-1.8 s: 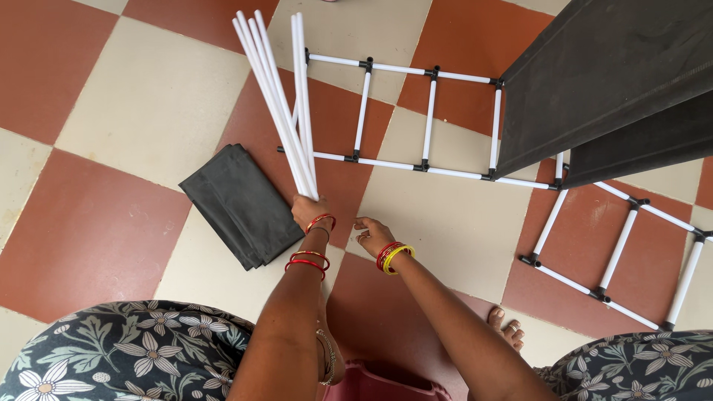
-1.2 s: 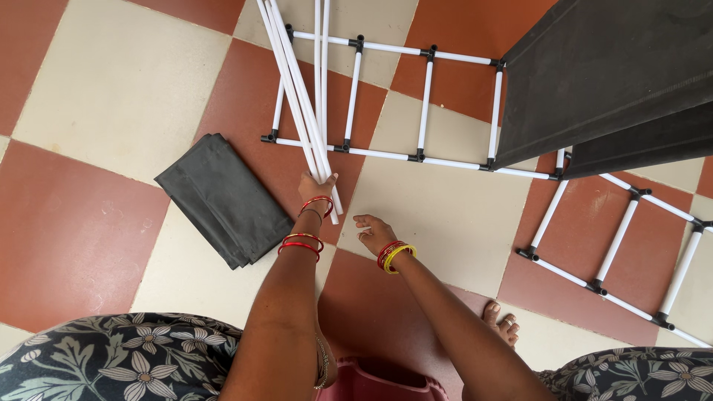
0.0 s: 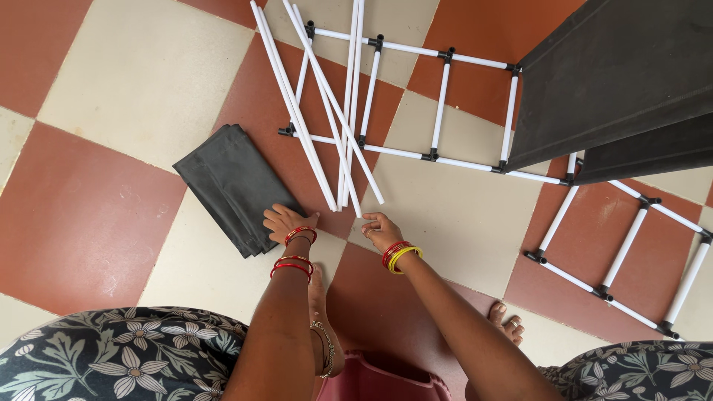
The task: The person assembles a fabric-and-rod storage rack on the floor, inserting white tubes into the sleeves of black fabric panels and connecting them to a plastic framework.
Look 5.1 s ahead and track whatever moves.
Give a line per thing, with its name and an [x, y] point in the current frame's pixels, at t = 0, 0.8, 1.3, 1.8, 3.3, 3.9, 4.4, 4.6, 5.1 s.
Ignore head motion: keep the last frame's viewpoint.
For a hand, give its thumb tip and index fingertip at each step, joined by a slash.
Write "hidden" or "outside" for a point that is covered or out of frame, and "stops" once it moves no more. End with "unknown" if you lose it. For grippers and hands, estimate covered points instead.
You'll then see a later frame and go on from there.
black fabric panel: [236, 187] [245, 177] [346, 191] [392, 215] [399, 212] [413, 127] [408, 154] stops
left hand: [318, 214]/[284, 215] [258, 159]/[250, 164] [285, 144]/[288, 146] [345, 182]/[342, 181] [359, 128]/[369, 145] [366, 130]/[368, 113] [342, 164]/[342, 160] [336, 179]/[343, 178] [364, 209]/[351, 223]
right hand: [364, 231]/[364, 219] [369, 226]/[367, 213] [379, 229]/[378, 207] [416, 214]/[432, 213] [456, 231]/[431, 230] [451, 233]/[450, 224] [437, 236]/[450, 227] [426, 233]/[444, 223] [420, 243]/[413, 236]

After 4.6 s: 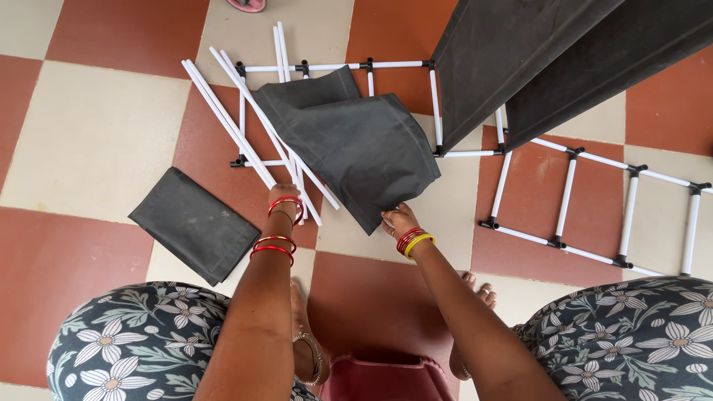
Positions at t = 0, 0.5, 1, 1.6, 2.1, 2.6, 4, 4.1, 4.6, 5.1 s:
white tube: [272, 139] [268, 129] [270, 137] [287, 128] [323, 164] [338, 196] [439, 237] [440, 239] [470, 246] [497, 241]
left hand: [294, 184]/[300, 183] [326, 206]/[317, 222] [327, 198]/[333, 205] [371, 216]/[375, 216] [341, 198]/[348, 196] [317, 171]/[302, 175] [348, 187]/[345, 199] [351, 187]/[350, 196] [347, 195]/[359, 210] [343, 227]/[344, 215]
right hand: [384, 214]/[399, 203] [381, 223]/[373, 220] [363, 214]/[355, 210] [364, 204]/[358, 193] [395, 210]/[390, 205] [434, 221]/[426, 215] [427, 223]/[420, 219] [423, 225]/[421, 221] [422, 227]/[413, 223] [438, 239]/[427, 234]

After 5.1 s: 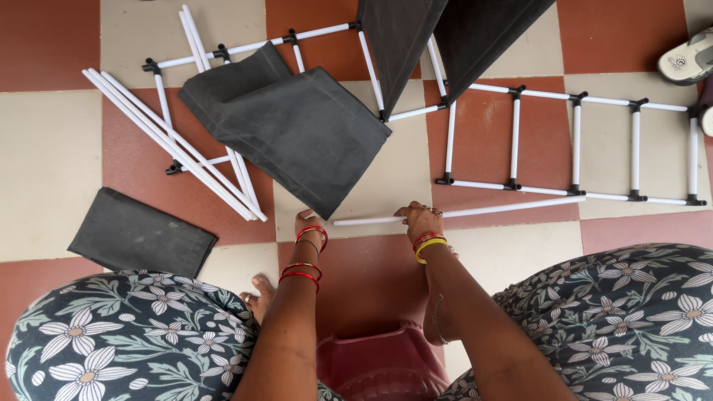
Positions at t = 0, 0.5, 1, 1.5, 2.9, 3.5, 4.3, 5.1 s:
black fabric panel: [292, 128] [287, 127] [287, 126] [287, 132] [277, 158] [248, 184] [232, 174] [219, 184]
white tube: [459, 213] [453, 219] [453, 218] [453, 221] [425, 204] [428, 196] [379, 177] [341, 171]
left hand: [315, 223]/[314, 211] [317, 204]/[321, 213] [321, 193]/[323, 209] [322, 195]/[324, 211] [306, 169]/[296, 172] [308, 188]/[313, 187] [309, 172]/[314, 164] [292, 172]/[298, 161]
right hand: [409, 221]/[398, 217] [408, 218]/[398, 214] [413, 216]/[402, 212] [412, 218]/[403, 213] [369, 195]/[370, 175] [359, 197]/[355, 177] [389, 183]/[381, 161] [387, 179]/[390, 172]

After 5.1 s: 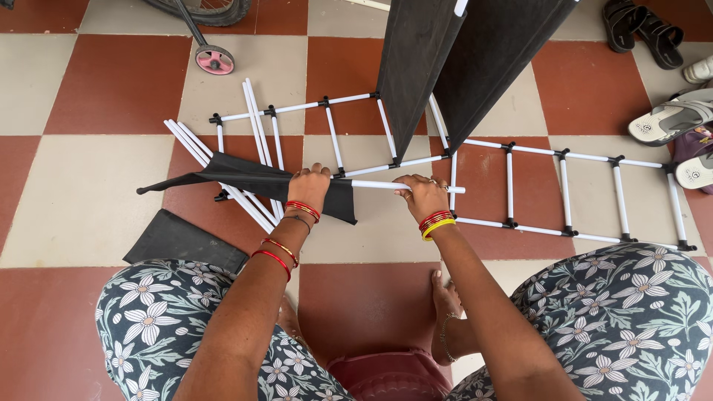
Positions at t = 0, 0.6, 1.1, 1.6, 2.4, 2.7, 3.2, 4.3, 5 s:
black fabric panel: [262, 182] [256, 180] [261, 166] [273, 166] [310, 151] [327, 146] [358, 147] [349, 166] [348, 174]
white tube: [356, 184] [352, 195] [340, 195] [307, 178] [326, 140] [335, 118] [329, 128] [309, 171] [308, 181]
white tube: [237, 174] [237, 174] [237, 174] [237, 174] [237, 174] [237, 174] [237, 174] [237, 174] [233, 154]
left hand: [314, 186]/[320, 177] [322, 192]/[325, 187] [317, 186]/[326, 181] [332, 196]/[340, 188] [350, 192]/[356, 172] [371, 176]/[366, 179] [350, 178]/[349, 178] [307, 239]/[310, 239] [297, 228]/[300, 234]
right hand: [395, 191]/[397, 186] [369, 203]/[370, 199] [355, 202]/[363, 218] [376, 182]/[364, 198] [383, 182]/[368, 195] [382, 176]/[382, 181] [354, 216]/[354, 192] [342, 277]/[337, 250] [353, 271]/[351, 265]

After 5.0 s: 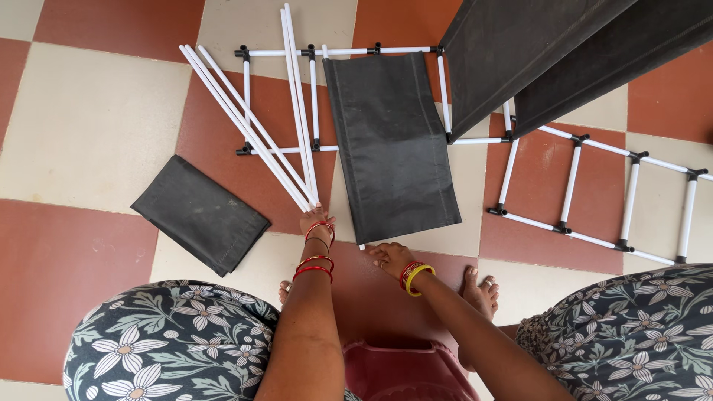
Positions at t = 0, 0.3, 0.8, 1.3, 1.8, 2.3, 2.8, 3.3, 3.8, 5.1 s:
black fabric panel: [390, 147] [390, 147] [390, 147] [390, 147] [390, 147] [390, 147] [390, 147] [390, 147] [378, 142] [330, 167]
white tube: [342, 145] [342, 145] [342, 145] [342, 145] [342, 145] [342, 145] [342, 145] [342, 145] [328, 147] [288, 177]
white tube: [257, 126] [270, 132] [325, 126] [403, 123] [380, 127] [343, 166] [390, 202] [465, 230] [462, 229] [465, 235]
left hand: [319, 204]/[320, 211] [333, 205]/[335, 211] [373, 219]/[371, 222] [403, 241]/[401, 239] [357, 167]/[344, 155] [338, 147]/[330, 150] [356, 176]/[360, 180] [355, 205]/[358, 199] [344, 216]/[328, 214] [329, 236]/[322, 227]
right hand: [376, 262]/[373, 254] [380, 257]/[376, 248] [386, 223]/[380, 205] [408, 214]/[410, 205] [435, 220]/[430, 213] [453, 224]/[444, 215] [421, 214]/[416, 206] [454, 226]/[446, 216] [455, 234]/[447, 224] [455, 233]/[450, 224]

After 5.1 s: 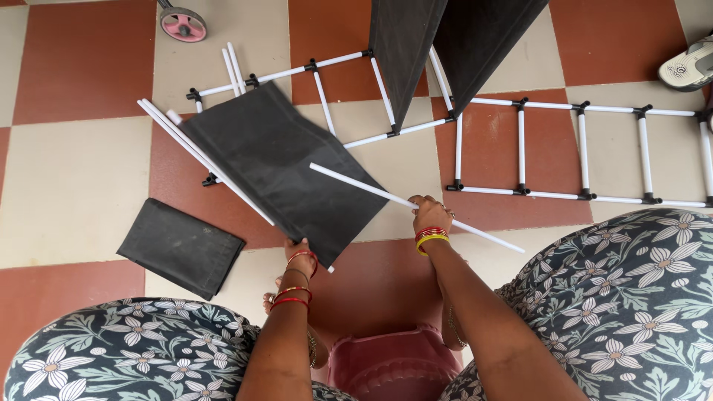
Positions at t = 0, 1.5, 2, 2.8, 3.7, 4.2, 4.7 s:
black fabric panel: [284, 173] [239, 194] stops
white tube: [251, 192] [221, 248] stops
white tube: [417, 207] [448, 215] [447, 216] [452, 212] stops
left hand: [305, 240]/[298, 233] [332, 192]/[338, 172] [333, 194]/[338, 180] stops
right hand: [418, 210]/[412, 203] [445, 215]/[435, 208] [440, 216]/[434, 208] [442, 214]/[434, 206] stops

